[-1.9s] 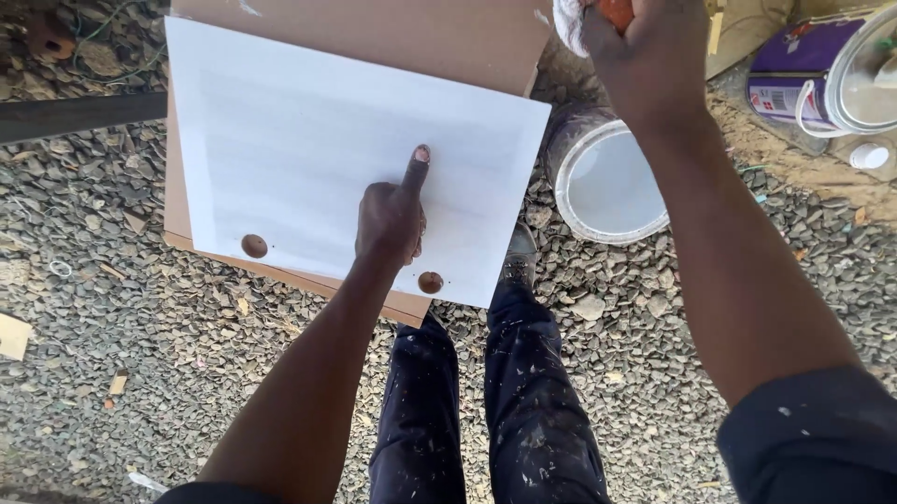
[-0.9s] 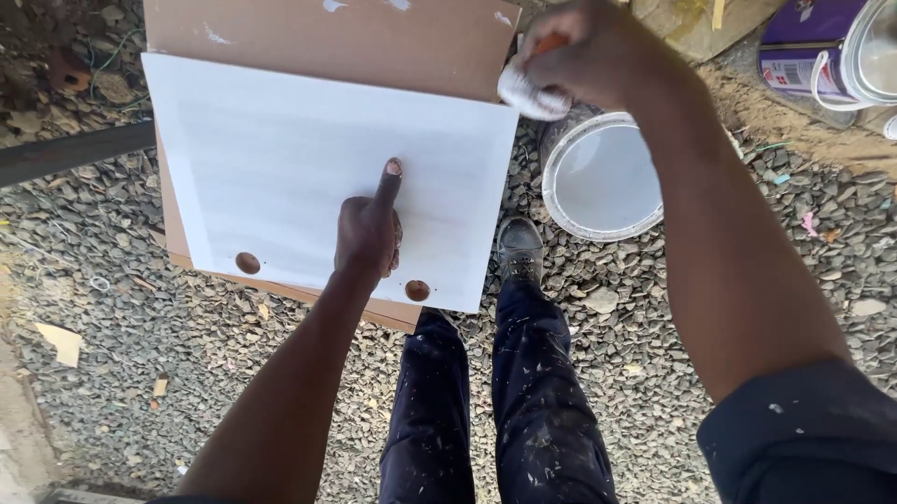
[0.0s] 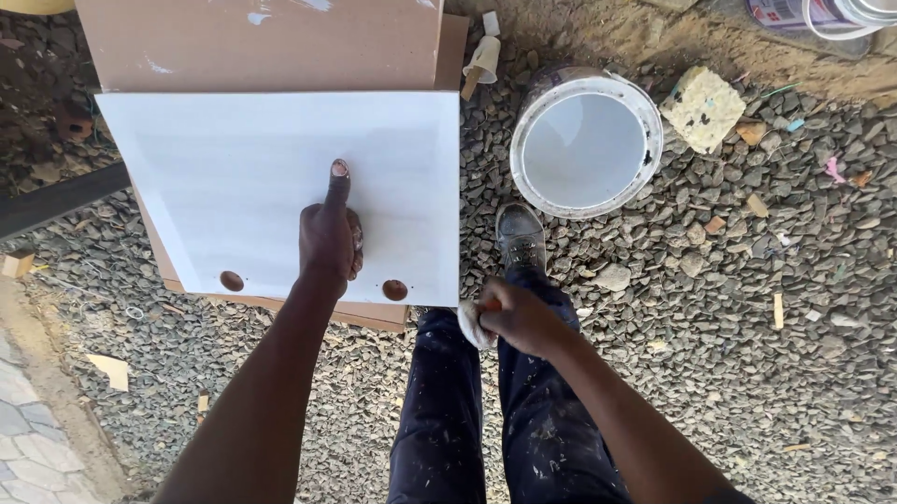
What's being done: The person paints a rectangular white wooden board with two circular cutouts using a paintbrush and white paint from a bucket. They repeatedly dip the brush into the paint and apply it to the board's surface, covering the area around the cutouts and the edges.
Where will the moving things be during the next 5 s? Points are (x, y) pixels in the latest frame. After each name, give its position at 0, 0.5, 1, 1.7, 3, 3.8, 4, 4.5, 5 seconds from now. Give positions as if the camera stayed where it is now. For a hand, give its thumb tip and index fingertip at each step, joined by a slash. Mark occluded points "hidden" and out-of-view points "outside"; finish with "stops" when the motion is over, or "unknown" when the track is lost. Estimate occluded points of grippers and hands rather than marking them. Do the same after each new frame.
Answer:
white board with two round cutouts: (297, 196) (296, 198) (297, 199) (292, 191) (294, 224) (294, 224) (294, 224) (289, 215) (274, 234)
round paintbrush with orange handle: (476, 322) (489, 91) (479, 145) (482, 328) (563, 152) (563, 184) (566, 184) (427, 249) (421, 279)
left hand: (336, 161)/(358, 232) (335, 162)/(346, 234) (339, 163)/(344, 238) (326, 163)/(358, 235) (500, 286)/(516, 314) (527, 256)/(511, 224) (448, 298)/(453, 285) (390, 309)/(380, 313) (366, 322)/(358, 329)
right hand: (484, 323)/(483, 318) (509, 102)/(481, 71) (469, 133)/(450, 125) (476, 316)/(461, 319) (566, 139)/(567, 137) (548, 167)/(553, 169) (552, 158)/(549, 160) (415, 229)/(398, 220) (415, 262)/(403, 258)

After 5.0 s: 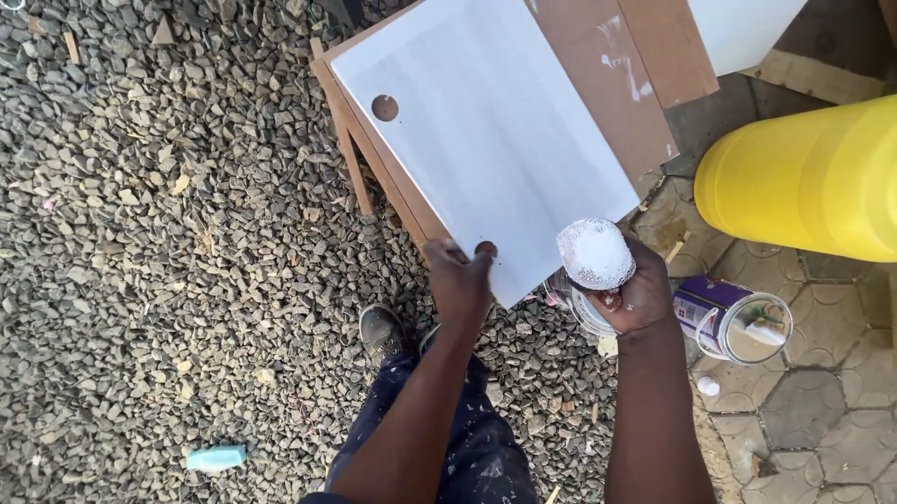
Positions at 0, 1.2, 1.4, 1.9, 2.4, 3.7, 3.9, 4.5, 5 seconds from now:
round paintbrush with orange handle: (597, 256) (571, 191) (550, 184) (543, 238) (562, 91) (548, 220) (546, 238) (532, 226) outside
left hand: (489, 249)/(462, 249) (464, 164)/(452, 166) (490, 167)/(453, 160) (487, 181)/(452, 153) (483, 177)/(453, 149) (475, 184)/(449, 151) (468, 183)/(449, 144) (469, 183)/(450, 144) (478, 184)/(451, 150)
right hand: (615, 244)/(602, 235) (567, 193)/(575, 178) (545, 193)/(540, 180) (558, 235)/(540, 226) (570, 94)/(566, 97) unknown

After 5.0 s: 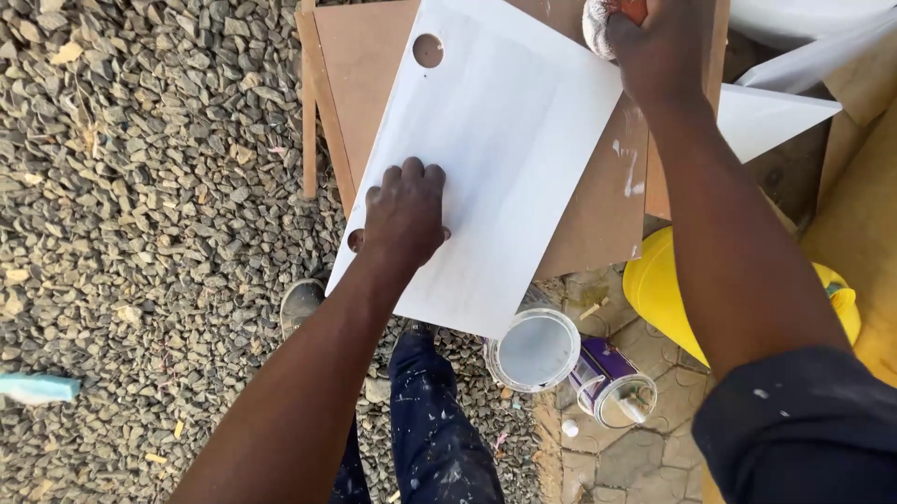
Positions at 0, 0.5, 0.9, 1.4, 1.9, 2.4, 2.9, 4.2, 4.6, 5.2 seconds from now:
white board with two round cutouts: (472, 168) (474, 161) (474, 165) (481, 193) (485, 260) stops
round paintbrush with orange handle: (610, 21) (460, 305) (578, 18) (458, 377) (535, 341) (534, 330) (524, 334) (526, 347) (513, 355) (527, 368)
left hand: (446, 232)/(431, 187) (440, 202)/(433, 179) (422, 209)/(430, 187) (423, 214)/(432, 197) (497, 419)/(500, 410) (498, 399)/(497, 382) (492, 388)/(491, 363) (498, 381)/(495, 349) (497, 384)/(497, 342) (484, 383)/(488, 348)
right hand: (604, 28)/(601, 25) (465, 321)/(462, 312) (582, 13)/(598, 24) (461, 377)/(463, 361) (536, 341)/(540, 334) (522, 326)/(534, 317) (530, 335)/(530, 327) (536, 347)/(530, 343) (519, 351)/(515, 348) (533, 360)/(525, 355)

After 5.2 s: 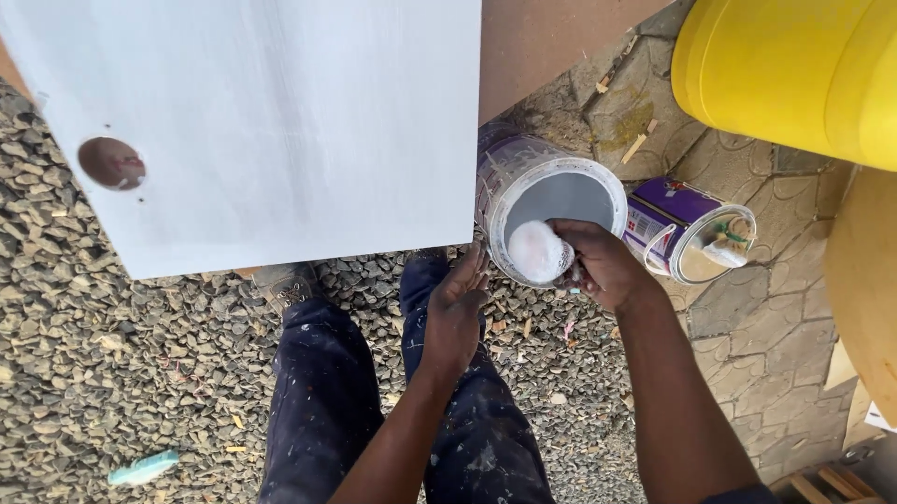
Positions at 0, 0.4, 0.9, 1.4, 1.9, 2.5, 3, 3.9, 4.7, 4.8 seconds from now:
white board with two round cutouts: (259, 84) (259, 84) (259, 84) (259, 84) (259, 84) (259, 84) (259, 84) outside outside outside
round paintbrush with orange handle: (540, 252) (543, 218) (551, 218) (544, 201) (539, 222) (544, 238) (533, 240) outside hidden outside
left hand: (484, 294)/(476, 242) (466, 259)/(461, 231) (477, 254)/(462, 221) (483, 250)/(469, 220) (477, 257)/(470, 232) (476, 250)/(474, 225) (477, 245)/(480, 227) (111, 84)/outside (127, 63)/(59, 110) (116, 68)/(58, 112)
right hand: (545, 238)/(533, 234) (559, 233)/(551, 212) (560, 223)/(562, 208) (544, 190)/(541, 191) (553, 222)/(549, 214) (551, 221)/(538, 219) (539, 221)/(529, 227) (288, 15)/outside outside outside

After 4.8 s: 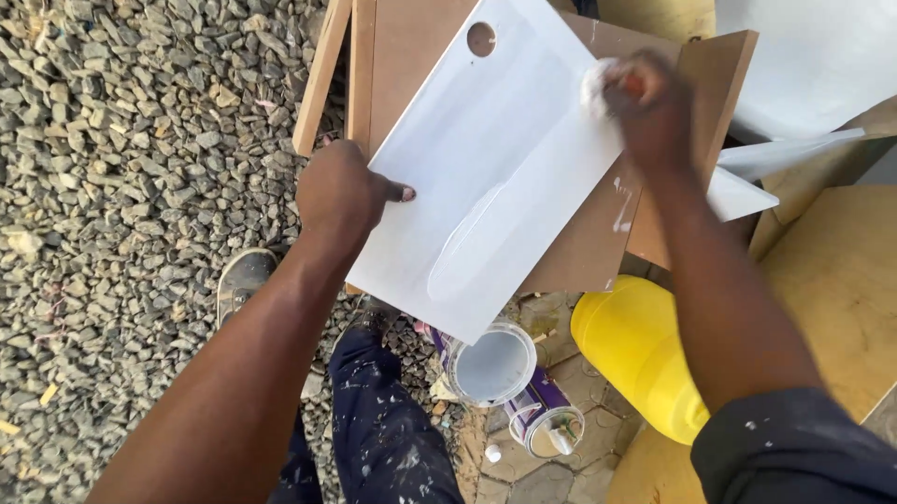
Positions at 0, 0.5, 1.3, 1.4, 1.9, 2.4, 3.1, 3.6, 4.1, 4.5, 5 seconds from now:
round paintbrush with orange handle: (608, 88) (617, 73) (523, 202) (440, 318) (565, 139) (615, 75) (629, 45) (481, 213) (379, 333) (631, 22) (392, 325)
left hand: (412, 197)/(364, 187) (400, 191)/(366, 182) (413, 198)/(360, 182) (414, 197)/(363, 183) (408, 188)/(370, 178) (399, 192)/(362, 174) (405, 192)/(356, 182) (398, 183)/(353, 166) (394, 187)/(349, 170) stops
right hand: (614, 98)/(607, 91) (607, 82)/(611, 80) (529, 193)/(532, 204) (450, 307)/(450, 302) (561, 144)/(568, 156) (607, 73)/(616, 87) (631, 53)/(630, 52) (494, 211)/(499, 209) (392, 327)/(388, 323) (623, 23)/(637, 44) (401, 320)/(395, 312)

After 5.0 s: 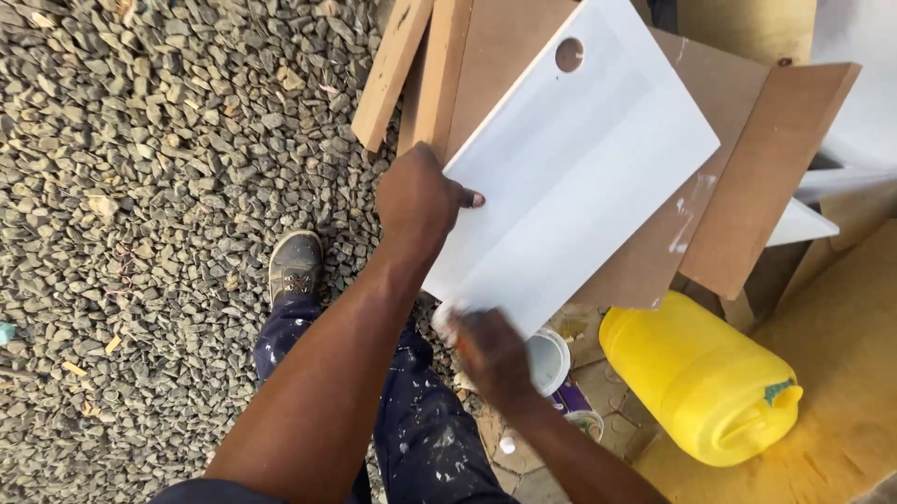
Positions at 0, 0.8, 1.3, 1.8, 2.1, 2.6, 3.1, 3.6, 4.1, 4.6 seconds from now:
white board with two round cutouts: (568, 171) (560, 181) (560, 183) (561, 186) (561, 185) (558, 211) (565, 193) (559, 180) (562, 197) (538, 245)
round paintbrush with orange handle: (453, 328) (714, 102) (727, 100) (673, 58) (515, 228) (448, 360) (510, 213) (662, 28) (392, 357) (455, 390)
left hand: (473, 198)/(437, 177) (483, 209)/(432, 189) (477, 200)/(427, 159) (474, 203)/(428, 165) (474, 207)/(434, 182) (468, 214)/(434, 200) (465, 209)/(440, 201) (466, 197)/(440, 194) (464, 208)/(426, 174) (430, 252)/(412, 218)
right hand: (461, 323)/(456, 315) (722, 88)/(731, 95) (738, 91)/(740, 85) (684, 58)/(689, 47) (513, 233)/(523, 224) (448, 369)/(452, 350) (517, 214)/(510, 212) (669, 28)/(677, 30) (396, 355)/(399, 344) (466, 384)/(448, 389)

